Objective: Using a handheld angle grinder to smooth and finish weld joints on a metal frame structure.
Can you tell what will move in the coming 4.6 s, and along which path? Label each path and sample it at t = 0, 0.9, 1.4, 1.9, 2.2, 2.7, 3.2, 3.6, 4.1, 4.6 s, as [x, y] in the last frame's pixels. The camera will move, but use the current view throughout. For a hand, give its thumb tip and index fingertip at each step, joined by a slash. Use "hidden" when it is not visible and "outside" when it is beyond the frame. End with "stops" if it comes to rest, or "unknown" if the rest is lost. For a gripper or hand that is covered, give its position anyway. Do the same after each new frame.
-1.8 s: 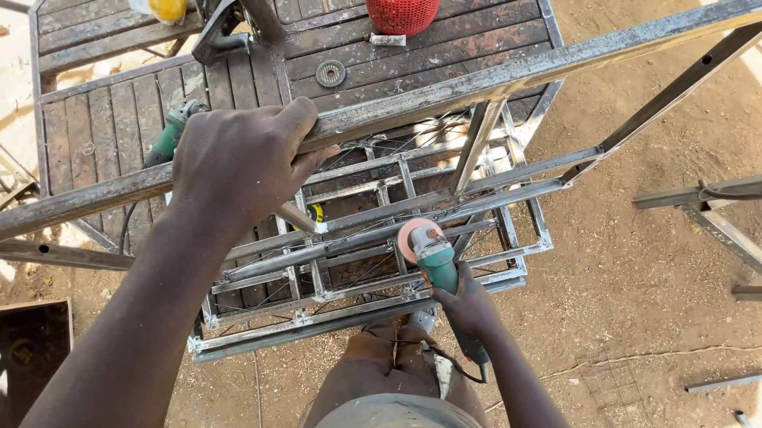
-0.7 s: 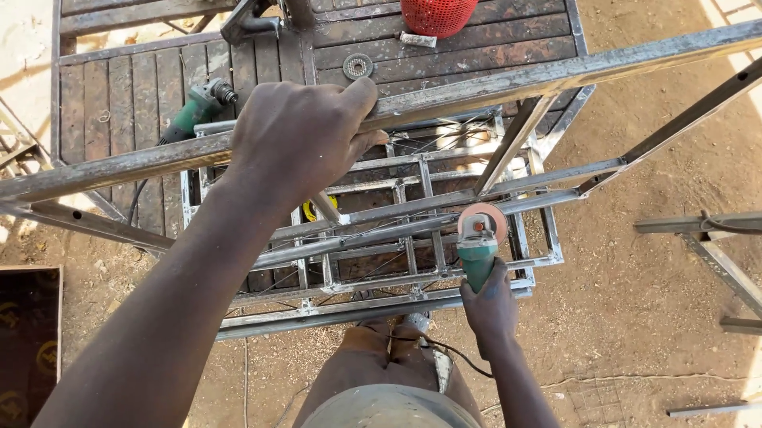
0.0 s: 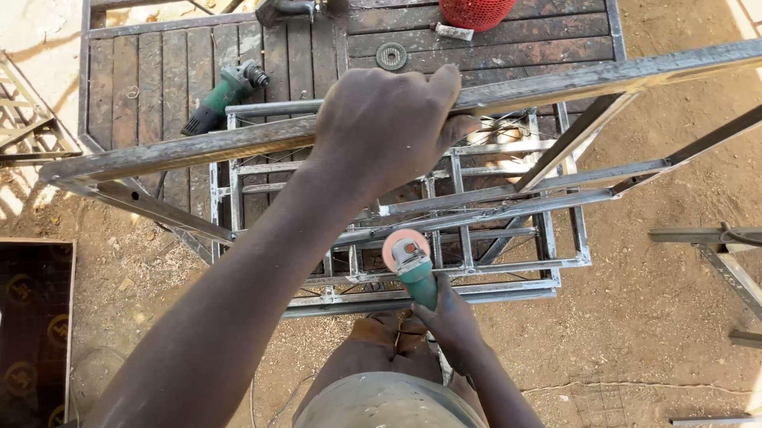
teal angle grinder with pink disc: [421, 285] [386, 286] [397, 283] [421, 302] [429, 263] [422, 251] [433, 246] [469, 291] [424, 265] [422, 274]
welded rectangular steel tube frame: [435, 157] [429, 153] [429, 150] [425, 151] [421, 158] [426, 167] [431, 188] [440, 204] [445, 185] [444, 180]
left hand: [481, 119]/[435, 86] [479, 120]/[438, 94] [477, 112]/[438, 89] [476, 113]/[452, 87] [477, 124]/[451, 118] [483, 137]/[453, 130] [492, 171]/[457, 160] [495, 191]/[461, 176] [468, 155]/[455, 147] [461, 145]/[455, 132]
right hand: [413, 307]/[434, 284] [379, 305]/[396, 270] [391, 306]/[411, 284] [408, 330]/[431, 294] [410, 278]/[444, 252] [405, 268]/[434, 252] [409, 256]/[430, 246] [403, 252]/[414, 244] [404, 285]/[435, 253] [408, 294]/[441, 261]

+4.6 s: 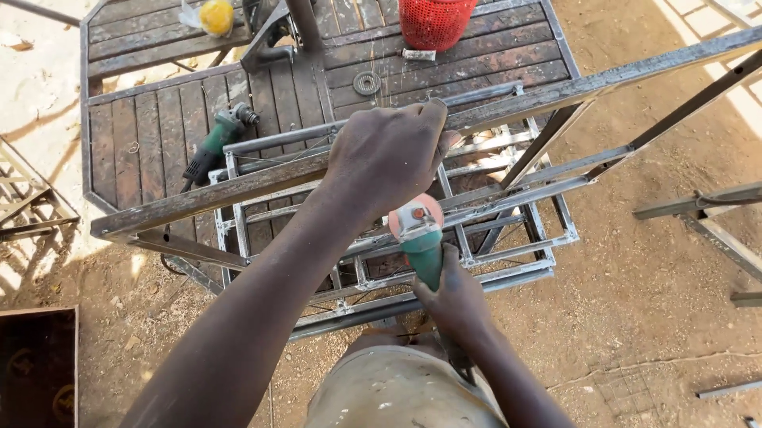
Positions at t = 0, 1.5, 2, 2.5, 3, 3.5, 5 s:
teal angle grinder with pink disc: [426, 262] [494, 250] [488, 265] [558, 304] [590, 210] [587, 211] [651, 234]
welded rectangular steel tube frame: [431, 164] [433, 195] [430, 191] [438, 186] [513, 177] [508, 172] [567, 199]
left hand: [441, 131]/[434, 123] [462, 181]/[451, 166] [479, 172]/[450, 159] [486, 173]/[456, 155] [609, 154]/[569, 136] [598, 135]/[556, 124] [617, 210]/[578, 195]
right hand: [417, 281]/[441, 248] [479, 250]/[497, 252] [471, 273]/[490, 266] [543, 305]/[560, 304] [572, 225]/[602, 204] [577, 228]/[597, 206] [639, 227]/[647, 231]

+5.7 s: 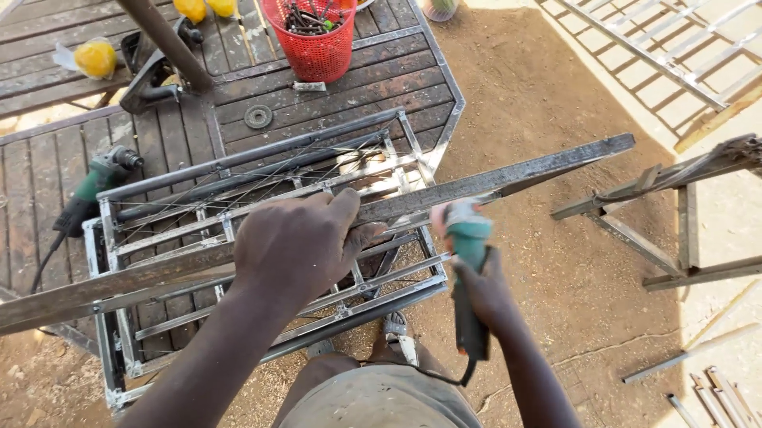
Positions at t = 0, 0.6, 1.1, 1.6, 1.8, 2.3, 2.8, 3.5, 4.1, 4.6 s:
teal angle grinder with pink disc: [469, 258] [442, 259] [451, 266] [318, 350] [245, 372] [210, 363] [184, 383] [161, 381] [147, 389] [130, 416]
welded rectangular steel tube frame: [327, 233] [317, 232] [317, 230] [216, 244] [177, 274] [191, 262] [156, 266] [76, 290] [77, 290] [87, 284]
left hand: [379, 230]/[349, 208] [373, 213]/[348, 196] [377, 199]/[346, 188] [63, 319]/[45, 315] [86, 330]/[61, 321] [86, 344]/[64, 336] [77, 327]/[55, 311] [21, 318]/[31, 318] [47, 306]/[40, 298] [63, 305]/[55, 296]
right hand: [454, 258]/[471, 255] [423, 273]/[452, 254] [435, 276]/[458, 261] [311, 380]/[327, 338] [229, 402]/[255, 360] [183, 385]/[225, 354] [154, 411]/[205, 347] [142, 413]/[185, 359] [127, 418]/[172, 366] outside/[143, 402]

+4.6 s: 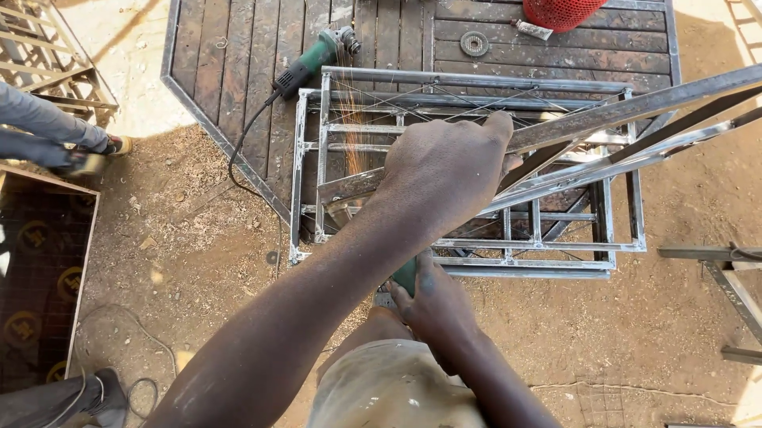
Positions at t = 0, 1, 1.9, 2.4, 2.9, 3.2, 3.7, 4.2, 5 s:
teal angle grinder with pink disc: [405, 276] [522, 304] outside [650, 232] [742, 233] [612, 249] [448, 229] [411, 247] [406, 245]
welded rectangular steel tube frame: [564, 145] [562, 144] [592, 167] [534, 143] [537, 175] [500, 176] [437, 185] [446, 180] [472, 174]
left hand: [523, 157]/[486, 146] [489, 138]/[482, 139] [382, 221]/[376, 236] [358, 208]/[360, 219] [290, 175]/[289, 210] [291, 175]/[298, 203] [293, 177]/[303, 204] [303, 175]/[306, 191] [295, 170]/[294, 199]
right hand: [392, 286]/[412, 268] [503, 316]/[519, 306] [760, 230]/outside [619, 291]/[645, 224] [689, 276]/[727, 241] [580, 290]/[598, 247] [436, 291]/[459, 214] [404, 305]/[423, 216] [414, 308]/[423, 211]

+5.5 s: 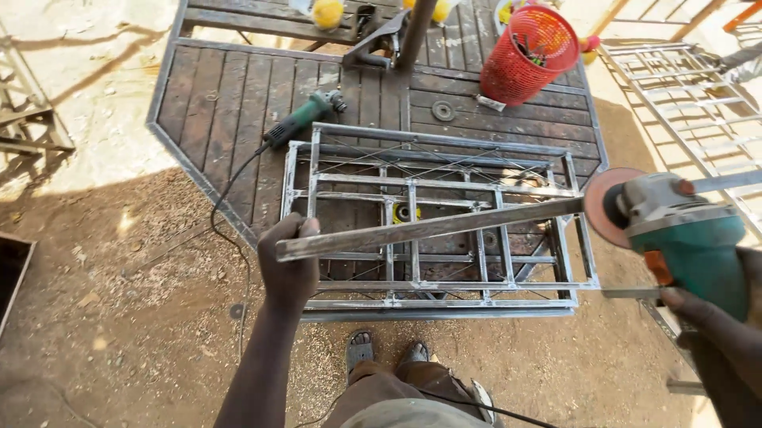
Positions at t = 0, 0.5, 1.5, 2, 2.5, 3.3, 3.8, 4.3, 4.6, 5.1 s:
teal angle grinder with pink disc: [697, 264] [492, 327] [708, 281] [757, 292] [717, 284] [713, 341] [726, 338] outside [734, 381] [751, 365]
welded rectangular steel tube frame: [536, 212] [513, 223] [530, 218] [523, 212] [537, 209] [553, 238] [561, 240] [564, 250] [554, 255] [590, 247]
left hand: [312, 220]/[308, 253] [309, 223]/[305, 256] [311, 224]/[302, 262] [308, 230]/[293, 237] [521, 222]/[492, 203] [520, 274]/[500, 250] [521, 274]/[512, 239] [547, 290]/[524, 273] [521, 298]/[503, 287] [587, 286]/[557, 271]
right hand: [658, 296]/[694, 259] [490, 386]/[516, 308] [673, 310]/[704, 293] [722, 304]/[745, 291] [689, 311]/[717, 292] [700, 365]/[717, 340] [703, 358]/[720, 343] [741, 357]/[754, 343] [723, 391]/[724, 364] [732, 379]/[748, 368]

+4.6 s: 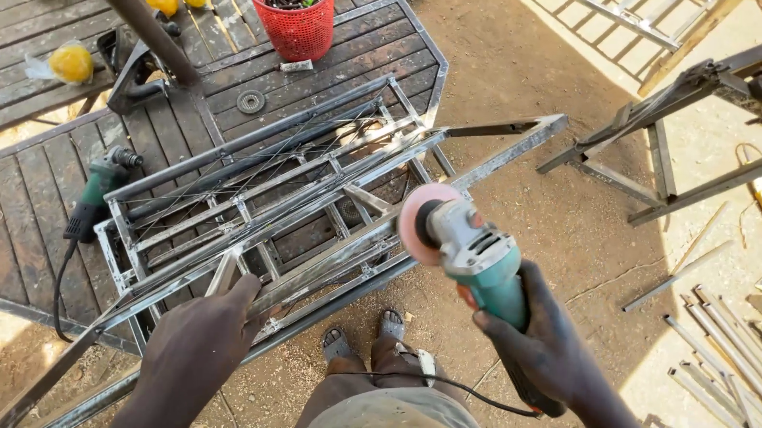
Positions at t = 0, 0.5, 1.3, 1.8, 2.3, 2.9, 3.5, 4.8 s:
teal angle grinder with pink disc: [497, 291] [516, 261] [522, 244] [557, 263] [577, 248] [541, 262] [520, 259] [505, 296]
welded rectangular steel tube frame: [304, 244] [326, 219] [316, 219] [314, 229] [316, 228] [318, 226] [315, 223] [278, 214]
left hand: [270, 314]/[252, 311] [330, 266]/[300, 265] [315, 260]/[292, 264] [303, 294]/[279, 288] [305, 293]/[281, 290] [307, 276]/[281, 282] [310, 269]/[279, 271] [313, 294]/[311, 278]
right hand: [480, 312]/[493, 272] [495, 289]/[521, 262] [500, 270]/[523, 246] [531, 282]/[551, 262] [556, 261]/[572, 246] [523, 284]/[551, 265] [508, 283]/[536, 257] [488, 302]/[506, 294]

